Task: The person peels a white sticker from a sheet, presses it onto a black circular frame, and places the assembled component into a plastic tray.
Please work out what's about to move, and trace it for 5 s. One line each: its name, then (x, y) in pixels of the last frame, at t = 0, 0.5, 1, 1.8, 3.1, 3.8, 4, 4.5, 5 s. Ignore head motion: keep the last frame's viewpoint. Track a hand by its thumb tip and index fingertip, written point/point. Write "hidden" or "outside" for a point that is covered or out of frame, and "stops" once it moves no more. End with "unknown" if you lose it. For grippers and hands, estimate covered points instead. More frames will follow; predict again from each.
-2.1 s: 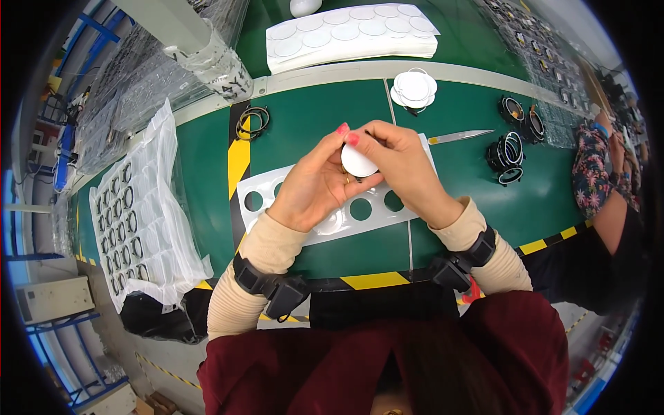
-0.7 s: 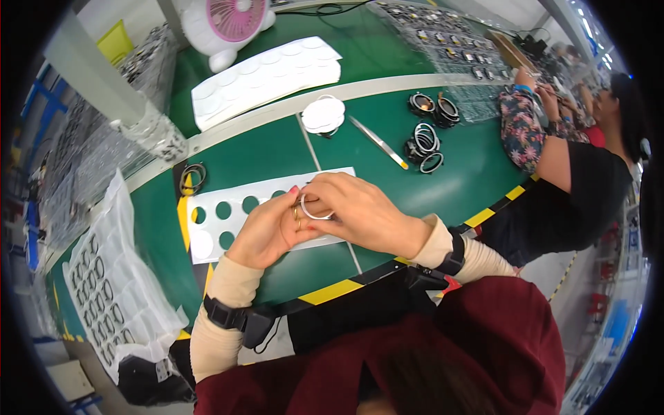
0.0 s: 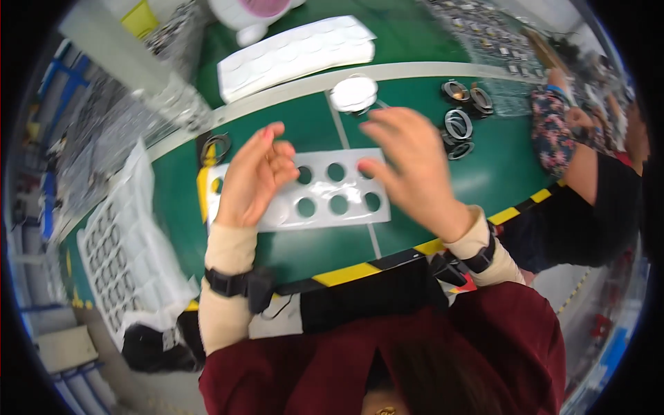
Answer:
perforated sticker backing sheet: (301, 192) (314, 205) (324, 201) (315, 202) stops
round white sticker: (234, 225) (249, 235) (264, 244) (281, 219) (303, 152) (304, 158) (307, 163) (307, 164) (301, 156)
black circular frame: (217, 147) (217, 147) (217, 147) (217, 147) (301, 159) (302, 162) (305, 164) (306, 163) (300, 156)
left hand: (268, 141)/(288, 137) (230, 200)/(227, 198) (245, 205)/(258, 206) (208, 143)/(202, 147) (278, 139)/(305, 141) (282, 140)/(304, 143) (282, 141)/(303, 143) (279, 143)/(303, 148) (277, 139)/(297, 145)
right hand: (369, 161)/(374, 122) (298, 205)/(284, 172) (279, 243)/(253, 215) (281, 226)/(277, 217) (305, 152)/(308, 146) (302, 158)/(310, 145) (296, 157)/(300, 146) (293, 167)/(291, 155) (306, 160)/(302, 144)

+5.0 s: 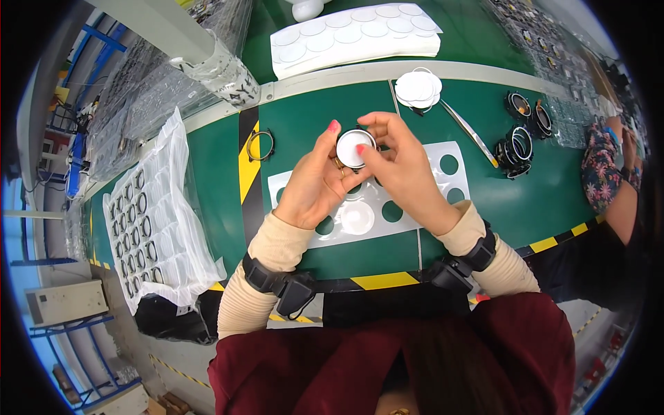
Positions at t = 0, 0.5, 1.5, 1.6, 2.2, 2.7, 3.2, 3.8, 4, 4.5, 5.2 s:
perforated sticker backing sheet: (371, 197) (371, 197) (371, 197) (371, 197) (349, 225) (111, 313) hidden hidden hidden hidden hidden
round white sticker: (356, 148) (411, 87) stops
round white sticker: (357, 217) (357, 217) (357, 217) (357, 217) (363, 227) (373, 232) (369, 223) (372, 132) (395, 128) (366, 148) (365, 150)
black circular frame: (260, 145) (260, 145) (260, 145) (260, 145) (260, 145) (260, 145) (260, 145) (335, 134) (362, 143) (365, 150) (366, 152)
left hand: (331, 126)/(353, 136) (336, 133)/(347, 150) (335, 174)/(335, 164) (335, 179)/(333, 167) (330, 205)/(327, 208) (131, 320)/(129, 314) (131, 234)/(120, 222) (327, 128)/(335, 126) (350, 140)/(368, 136) (340, 125)/(366, 133) (342, 126)/(365, 135)
right hand: (361, 154)/(359, 135) (408, 95)/(416, 75) (369, 211)/(359, 176) (368, 213)/(356, 178) (370, 233)/(364, 226) (380, 227)/(387, 218) (375, 218)/(380, 209) (377, 135)/(370, 130) (396, 117)/(381, 114) (367, 142)/(372, 130) (360, 145)/(370, 132)

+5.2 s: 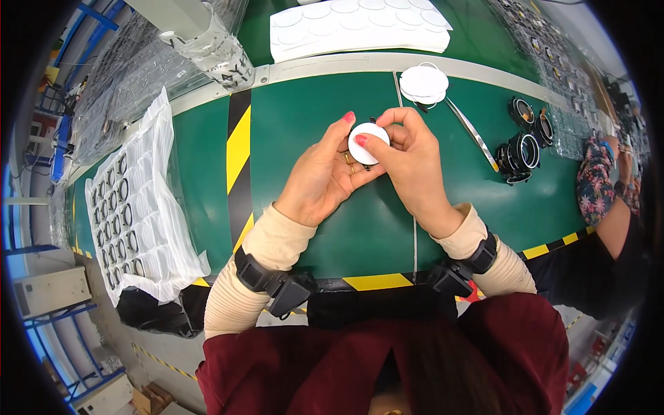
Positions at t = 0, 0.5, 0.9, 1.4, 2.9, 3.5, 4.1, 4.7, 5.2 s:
round white sticker: (368, 143) (366, 147) (366, 146) (364, 148) (411, 72) (424, 85) stops
black circular frame: (367, 145) (366, 148) (366, 146) (364, 149) (356, 138) (527, 144) (535, 152) stops
metal tweezers: (472, 134) (472, 134) (472, 134) (472, 134) (472, 134) (472, 134) (449, 129) hidden hidden
left hand: (344, 116)/(367, 127) (343, 118)/(366, 126) (344, 117)/(369, 126) (345, 121)/(365, 127) (329, 121)/(347, 138) (374, 145)/(400, 158) (379, 149)/(398, 153) (380, 148)/(397, 147) (396, 161)/(411, 159)
right hand: (362, 137)/(373, 124) (355, 143)/(351, 128) (362, 141)/(357, 127) (371, 144)/(364, 121) (417, 77)/(423, 68) (509, 159)/(530, 128) (456, 153)/(461, 135) unknown

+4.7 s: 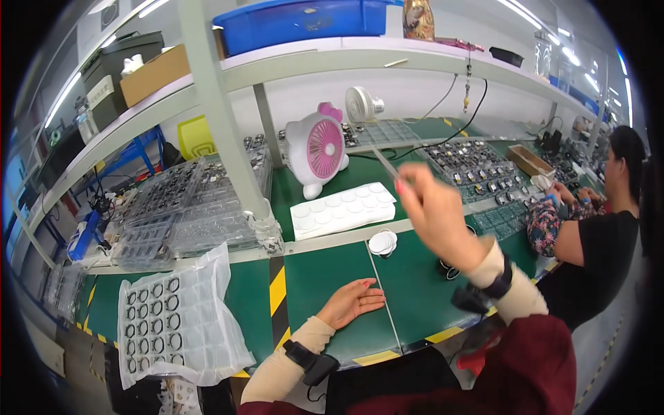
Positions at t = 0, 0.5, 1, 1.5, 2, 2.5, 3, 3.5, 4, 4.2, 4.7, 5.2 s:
metal tweezers: (387, 166) (241, 47) outside hidden hidden hidden hidden hidden hidden hidden hidden hidden
sheet of round white stickers: (342, 206) (342, 206) (342, 206) (342, 206) (342, 206) (340, 205) (358, 285) (334, 315) (344, 318) stops
round white sticker: hidden hidden hidden hidden hidden hidden (393, 269) (384, 291) (394, 292) (381, 314) stops
plastic tray with white liner: (178, 320) (178, 320) (178, 320) (178, 320) (178, 320) (178, 320) (178, 320) (178, 320) (178, 320) (178, 320) (198, 325) (199, 317)
round white sticker: hidden hidden hidden hidden hidden hidden (374, 271) (362, 294) (369, 290) stops
left hand: (365, 283)/(375, 281) (376, 289)/(386, 287) (378, 292)/(389, 290) (378, 296)/(389, 294) (375, 295)/(384, 291) (365, 270)/(371, 268) (353, 300)/(355, 285) (338, 315)/(343, 292) (342, 315)/(344, 291) (308, 304)/(307, 291) (204, 305)/(188, 296) (193, 297)/(186, 295)
right hand: (401, 188)/(403, 178) (252, 49)/(252, 41) outside (222, 9)/(247, 9) (343, 210)/(335, 194) (353, 218)/(355, 214) (364, 298)/(360, 286) (394, 298)/(386, 276) (397, 299)/(390, 290) (383, 316)/(384, 308) stops

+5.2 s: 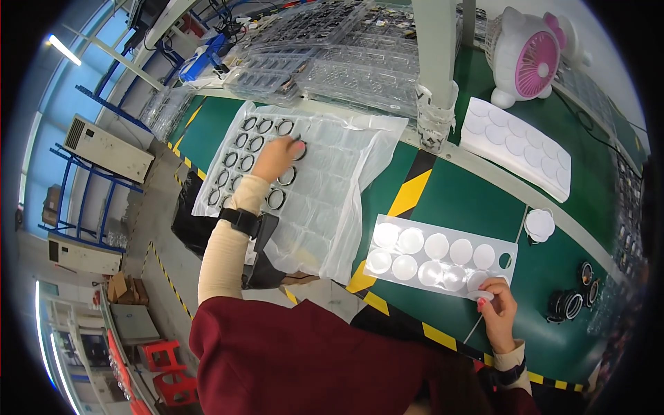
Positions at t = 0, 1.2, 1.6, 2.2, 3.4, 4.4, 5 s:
round white sticker: (480, 296) (493, 310) (485, 309) (480, 311) (526, 236) (498, 243) (496, 245)
bunch of black circular frames: (296, 149) (258, 216) (244, 171) (444, 188) (452, 189) stops
left hand: (301, 149)/(294, 143) (272, 231)/(255, 225) (264, 179)/(269, 183) (425, 207)/(434, 201) (498, 230)/(506, 233) (492, 220)/(498, 233) (491, 220)/(497, 231)
right hand: (479, 300)/(483, 294) (491, 311)/(491, 308) (483, 313)/(485, 307) (476, 315)/(480, 308) (529, 238)/(524, 231) (496, 245)/(508, 239) (492, 247)/(503, 243)

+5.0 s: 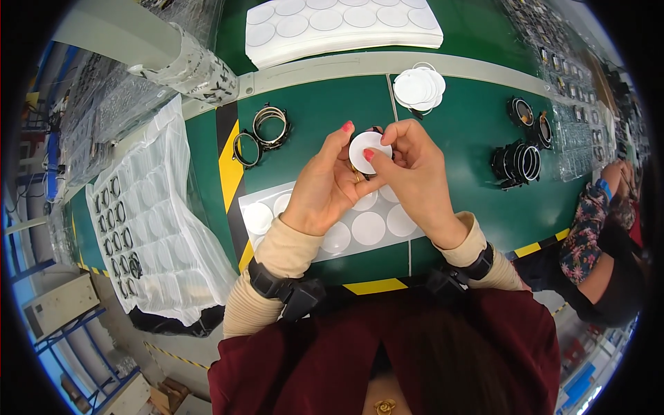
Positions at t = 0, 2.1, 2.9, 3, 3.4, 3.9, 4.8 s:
round white sticker: (370, 151) (418, 88) stops
black circular frame: (369, 154) (446, 135) (460, 140) stops
black circular frame: (247, 148) (247, 148) (247, 148) (247, 148) (256, 146) (362, 146) (366, 148)
round white sticker: (392, 182) (392, 182) (401, 210) (416, 211) (395, 162) (367, 144) (366, 148)
left hand: (344, 126)/(365, 131) (363, 165)/(365, 175) (340, 222)/(332, 206) (300, 180)/(295, 170) (268, 137)/(265, 138) (339, 119)/(364, 125) (340, 122)/(361, 128)
right hand: (370, 155)/(382, 141) (427, 149)/(445, 119) (411, 229)/(398, 216) (423, 209)/(424, 199) (395, 172)/(387, 164) (373, 145)/(371, 137) (364, 145)/(374, 130)

